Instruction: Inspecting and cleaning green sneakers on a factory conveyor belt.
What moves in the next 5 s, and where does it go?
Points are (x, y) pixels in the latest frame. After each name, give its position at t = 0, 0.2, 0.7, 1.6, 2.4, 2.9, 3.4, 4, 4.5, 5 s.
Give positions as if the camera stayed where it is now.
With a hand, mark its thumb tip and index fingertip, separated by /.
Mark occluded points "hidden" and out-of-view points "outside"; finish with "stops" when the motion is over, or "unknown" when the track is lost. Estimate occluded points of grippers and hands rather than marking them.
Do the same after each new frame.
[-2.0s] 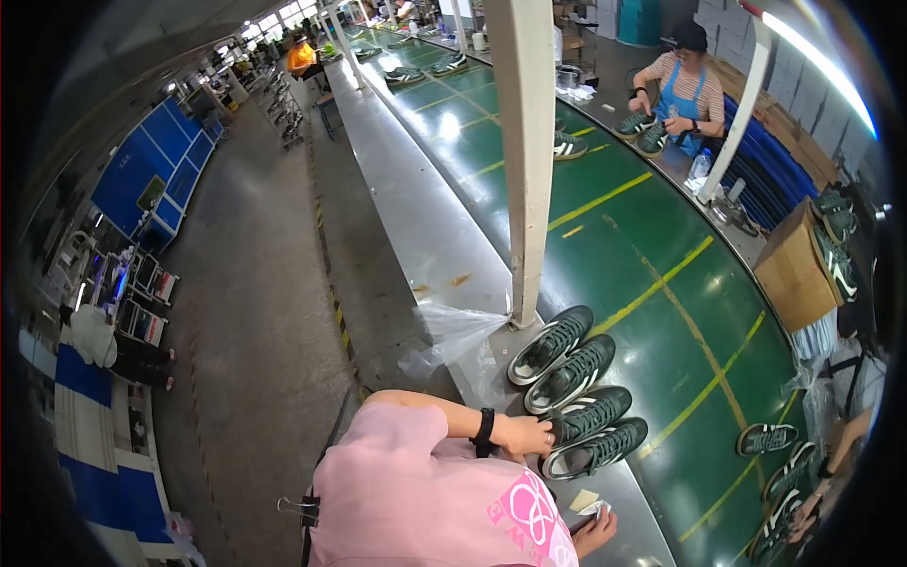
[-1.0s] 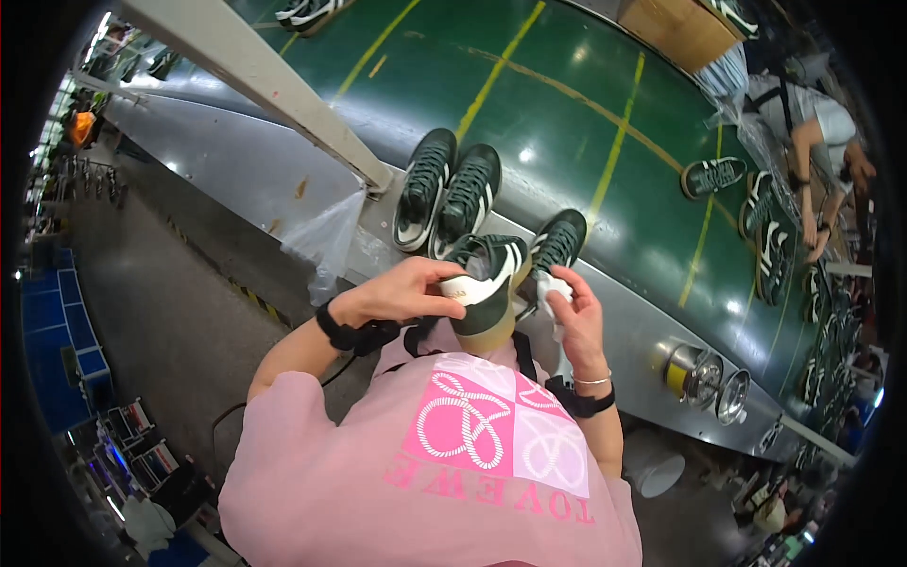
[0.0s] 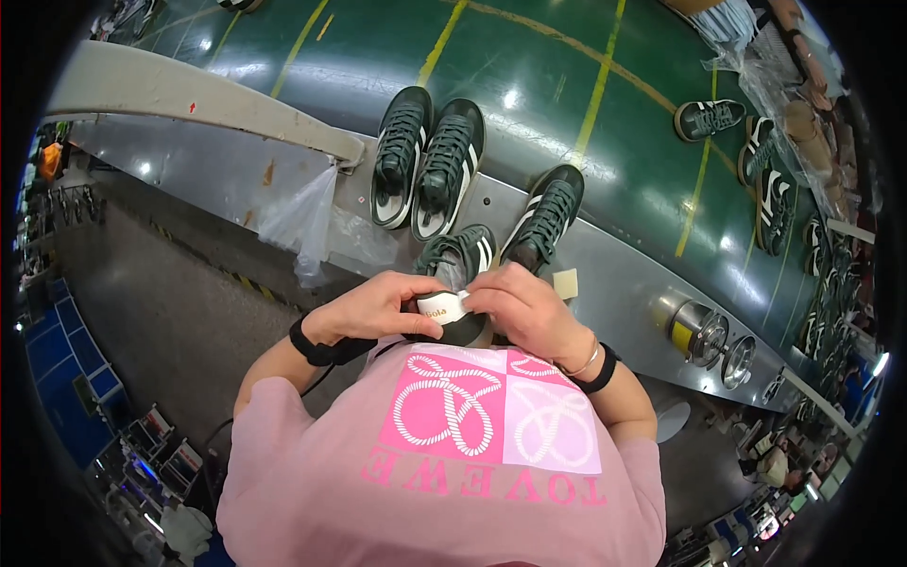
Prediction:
green sneaker with white stripes: (453, 283) (455, 272) (461, 283) (476, 282) (493, 292) (503, 274) (503, 195) stops
green sneaker with white stripes: (544, 220) (544, 220) (544, 220) (544, 220) (544, 220) (544, 220) (544, 220) (537, 321) (535, 340) (538, 337)
small white cleaning cloth: (466, 299) (438, 303) (474, 296) (540, 271) (500, 314) (572, 298) (590, 314) (599, 337) (565, 356) (562, 349)
left hand: (441, 333)/(454, 308) (444, 333)/(455, 308) (447, 331)/(458, 306) (463, 335)/(482, 294) (497, 348)/(513, 316) (484, 341)/(497, 306) (479, 292)/(495, 274) (520, 364)/(540, 336) (603, 313)/(570, 349) (639, 313)/(574, 355)
right hand: (482, 317)/(464, 302) (477, 318)/(459, 301) (489, 313)/(475, 297) (531, 284)/(528, 268) (530, 342)/(518, 319) (576, 306)/(576, 296) (586, 316)/(593, 305) (591, 340)/(606, 321) (577, 374)/(576, 355) (567, 364)/(565, 342)

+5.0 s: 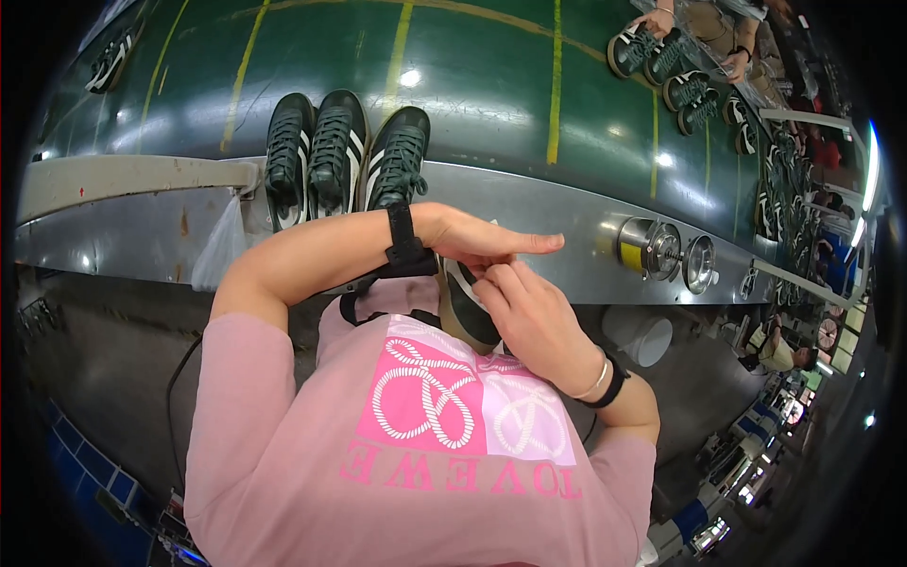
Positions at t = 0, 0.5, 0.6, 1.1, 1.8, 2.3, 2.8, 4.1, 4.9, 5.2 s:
green sneaker with white stripes: (469, 298) (470, 297) (471, 298) (471, 295) (461, 291) (466, 287) (467, 192) (448, 190) (444, 184) (441, 180)
small white cleaning cloth: (485, 300) (483, 296) (498, 305) (495, 305) (489, 290) (489, 276) (520, 239) (531, 253) stops
left hand: (558, 240)/(509, 304) (556, 235)/(511, 300) (553, 239)/(504, 300) (537, 232)/(498, 303) (490, 202)/(481, 291) (480, 314)/(485, 299) (448, 283)/(461, 263) (365, 228)/(365, 192) (374, 255)/(379, 224) (376, 256)/(381, 227)
right hand: (499, 314)/(488, 293) (501, 318)/(493, 298) (513, 330)/(503, 309) (510, 329)/(498, 309) (497, 300)/(496, 293) (503, 289)/(502, 281) (518, 250)/(528, 234) (448, 221)/(454, 208) (433, 248)/(433, 241) (428, 240)/(430, 238)

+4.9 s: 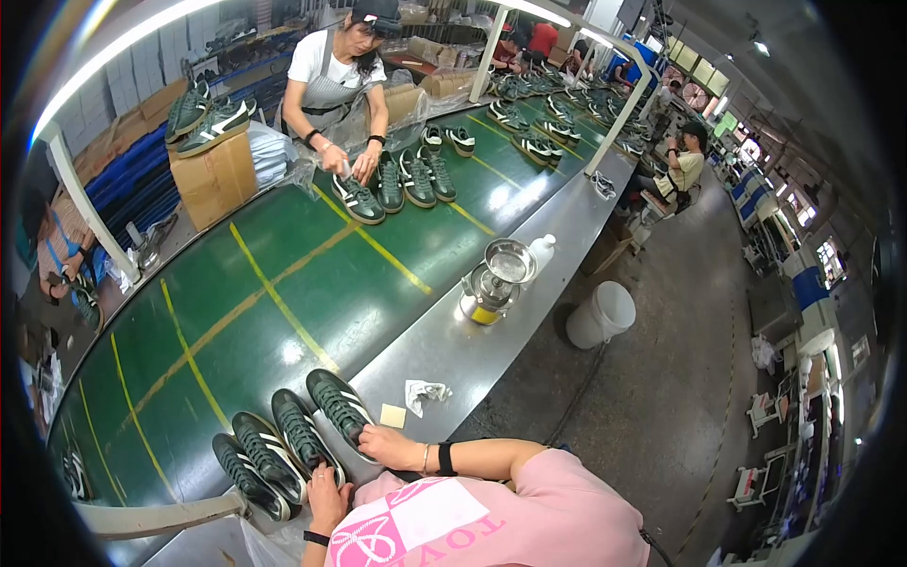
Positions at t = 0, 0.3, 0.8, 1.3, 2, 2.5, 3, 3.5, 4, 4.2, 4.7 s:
green sneaker with white stripes: (305, 435) (305, 437) (305, 434) (303, 430) (304, 430) (252, 397) (158, 380) stops
green sneaker with white stripes: (343, 412) (343, 410) (343, 411) (343, 409) (342, 411) (273, 365) (180, 367) stops
green sneaker with white stripes: (249, 476) (249, 476) (249, 476) (249, 476) (249, 476) (249, 476) (249, 476) (257, 478) (282, 461) (291, 458) (288, 455)
green sneaker with white stripes: (271, 456) (271, 456) (271, 456) (271, 456) (271, 456) (271, 456) (271, 456) (273, 455) (297, 436) (310, 434) (315, 439)
left hand: (350, 488)/(331, 469) (351, 488)/(335, 470) (361, 479)/(343, 453) (362, 475)/(352, 451) (378, 474)/(367, 451) (278, 395)/(273, 384) (211, 435)/(197, 418) (280, 507)/(246, 488) (289, 484)/(266, 466) (292, 481)/(271, 462) (348, 473)/(331, 461)
right hand: (369, 453)/(365, 449) (366, 451)/(367, 449) (371, 455)/(369, 453) (366, 454)/(367, 452) (369, 430)/(367, 428) (374, 390)/(371, 389) (345, 430)/(340, 424) (305, 475)/(288, 439) (313, 439)/(302, 416) (318, 434)/(312, 410) (350, 421)/(344, 413)

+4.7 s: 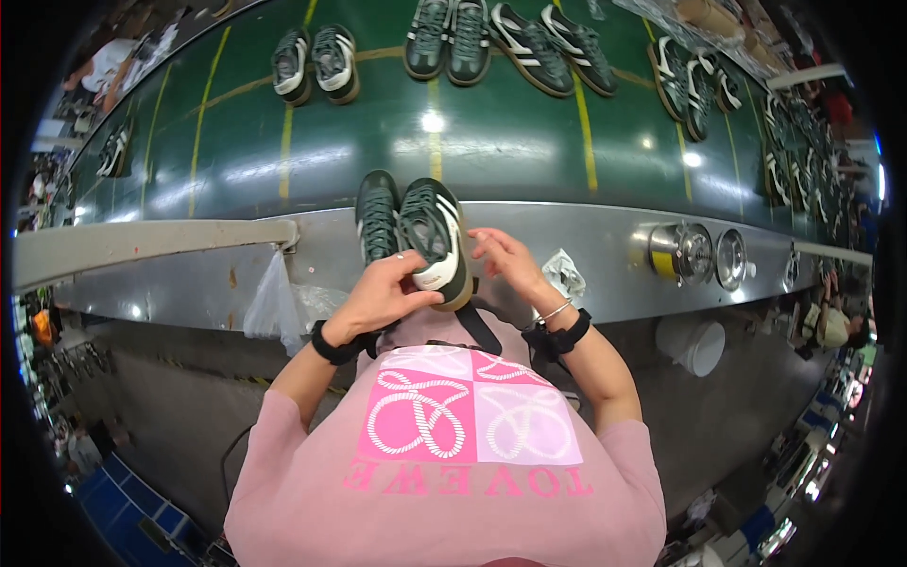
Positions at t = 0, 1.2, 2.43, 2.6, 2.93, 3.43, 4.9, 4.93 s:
green sneaker with white stripes: (437, 244) (450, 280) (452, 283) (451, 289) stops
small white cleaning cloth: (564, 275) (438, 296) (444, 299) (457, 294) (471, 288) (445, 309) (463, 290) (455, 300)
left hand: (436, 301)/(429, 273) (450, 340)/(446, 307) (451, 350)/(449, 315) (446, 349)/(447, 313) (443, 346)/(446, 311) stops
right hand: (478, 245)/(476, 229) (458, 313)/(447, 304) (459, 319)/(456, 310) (467, 310)/(464, 304) (473, 300)/(468, 286) (463, 326)/(460, 315) (474, 309)/(474, 297) (471, 314)/(471, 302)

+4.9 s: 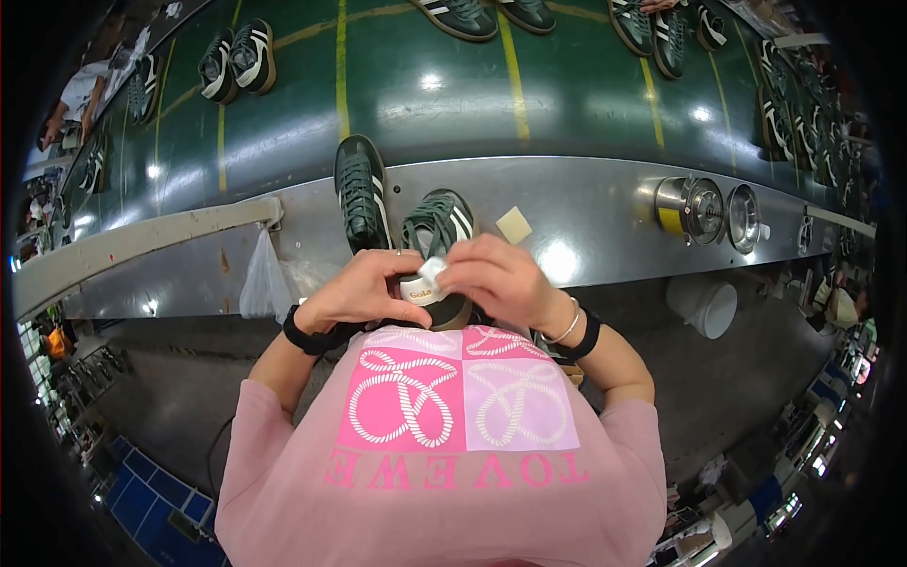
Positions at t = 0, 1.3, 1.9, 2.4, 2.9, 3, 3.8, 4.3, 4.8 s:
green sneaker with white stripes: (361, 196) (379, 194) (287, 42) (272, 44) stops
green sneaker with white stripes: (437, 258) (440, 197) (333, 37) (300, 19) stops
green sneaker with white stripes: (458, 16) (458, 16) (458, 16) (420, 7) (406, 36) (398, 39) (362, 206) (358, 216) (358, 216)
green sneaker with white stripes: (527, 13) (527, 13) (527, 13) outside outside (461, 4) (449, 193) (427, 195) (453, 183)
small white cleaning cloth: (432, 272) (499, 235) (518, 201) (518, 186) (533, 193) (539, 194) (747, 221) (729, 209) (744, 207)
left hand: (424, 325)/(435, 281) (419, 240)/(396, 197) (317, 16)/(295, 1) outside (419, 27)/(422, 20) (410, 36)/(417, 28) (405, 228)/(417, 231) (393, 134)/(382, 134) (435, 132)/(414, 114)
right hand: (455, 285)/(452, 273) (495, 242)/(497, 231) (513, 201)/(516, 192) (511, 188)/(514, 180) (527, 192)/(530, 185) (535, 191)/(537, 183) (748, 225)/(756, 216) (727, 211)/(730, 207) (743, 212)/(745, 202)

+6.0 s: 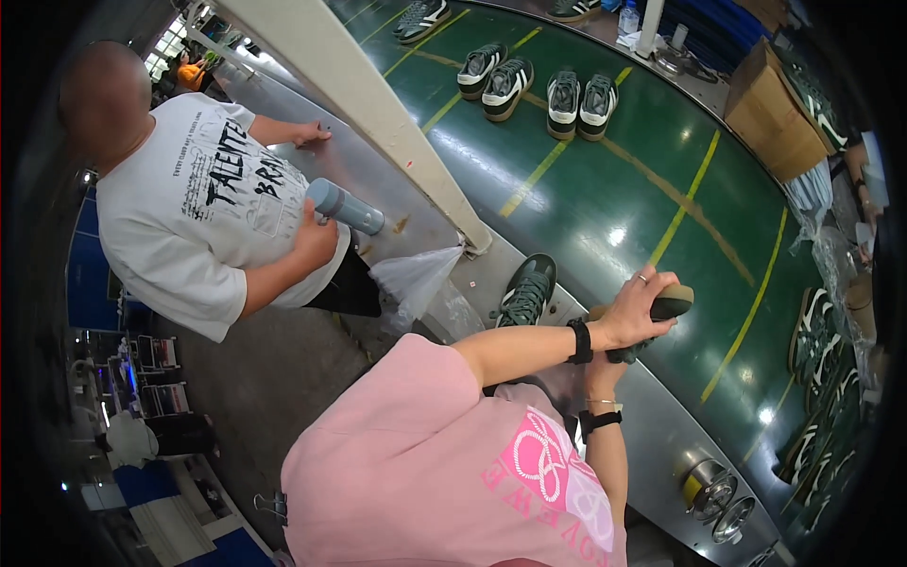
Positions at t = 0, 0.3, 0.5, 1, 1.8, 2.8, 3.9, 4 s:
green sneaker with white stripes: (522, 301) (522, 301) (522, 301) (522, 301) (522, 301) hidden (524, 328) (524, 326)
green sneaker with white stripes: (641, 320) (640, 324) (642, 323) (640, 320) (642, 314) (576, 341) stops
small white cleaning cloth: hidden hidden hidden hidden (605, 366) (648, 377) (619, 383) (616, 378)
left hand: (670, 321)/(672, 278) (670, 324)/(675, 281) (668, 318)/(671, 275) (671, 312)/(671, 269) (672, 305)/(670, 258) (156, 427)/(114, 152) (568, 285)/(558, 266) (570, 281)/(560, 259)
right hand: (600, 341)/(602, 337) (600, 350)/(601, 343) (601, 350)/(600, 346) (599, 359)/(601, 349) (609, 376)/(605, 360) (649, 385)/(653, 370) (623, 390)/(625, 377) (618, 386)/(619, 374)

